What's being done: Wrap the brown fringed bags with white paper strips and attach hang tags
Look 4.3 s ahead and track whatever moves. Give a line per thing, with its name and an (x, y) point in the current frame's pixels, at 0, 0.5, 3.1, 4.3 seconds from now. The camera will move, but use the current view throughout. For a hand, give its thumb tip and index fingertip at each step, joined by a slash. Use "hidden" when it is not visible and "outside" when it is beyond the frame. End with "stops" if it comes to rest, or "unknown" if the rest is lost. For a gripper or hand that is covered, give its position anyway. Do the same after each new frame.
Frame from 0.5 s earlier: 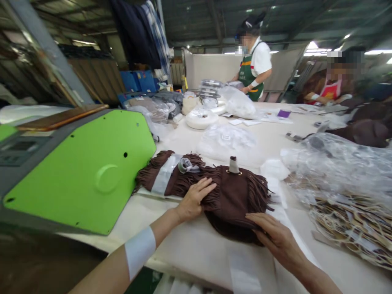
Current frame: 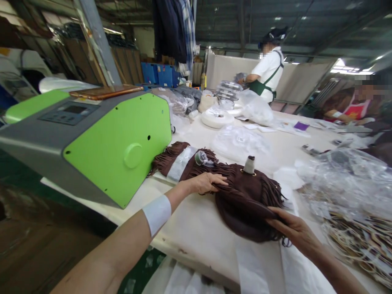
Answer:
brown fringed bag: (247, 202) (247, 202) (256, 188) (255, 185)
left hand: (216, 192)/(230, 186) (212, 187)/(230, 176) (284, 193)/(287, 190) (279, 180)/(270, 179)
right hand: (267, 218)/(260, 210) (267, 218)/(260, 212) (265, 234)/(265, 225) (266, 221)/(264, 219)

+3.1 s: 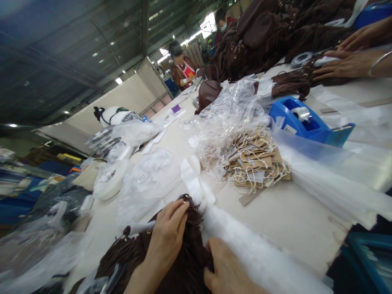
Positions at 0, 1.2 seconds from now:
brown fringed bag: (156, 261) (159, 248)
left hand: (182, 217)/(185, 207) (182, 193)/(179, 199)
right hand: (213, 272)/(207, 260) (202, 260)/(203, 252)

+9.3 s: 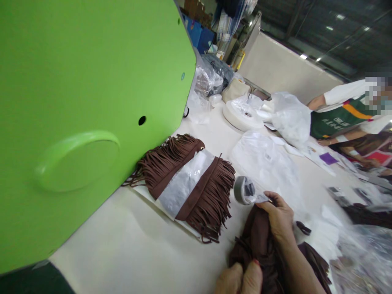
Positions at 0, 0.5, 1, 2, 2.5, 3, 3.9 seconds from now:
brown fringed bag: (277, 261) (279, 256) (279, 254) (283, 268) (282, 266) (293, 285) outside
right hand: (259, 198)/(263, 195) (261, 198)/(266, 196) (256, 195)/(258, 193) (247, 193)/(246, 188) (244, 191)/(245, 188) (261, 202)/(253, 187) (241, 281)/(249, 245)

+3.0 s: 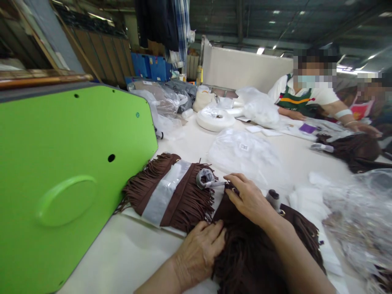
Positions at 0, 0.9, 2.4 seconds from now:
brown fringed bag: (265, 249) (269, 258) (275, 260)
left hand: (218, 246)/(229, 232) (239, 233)/(239, 209) (212, 208)/(211, 215)
right hand: (228, 189)/(222, 179) (227, 262)/(226, 228) (257, 281)/(276, 255)

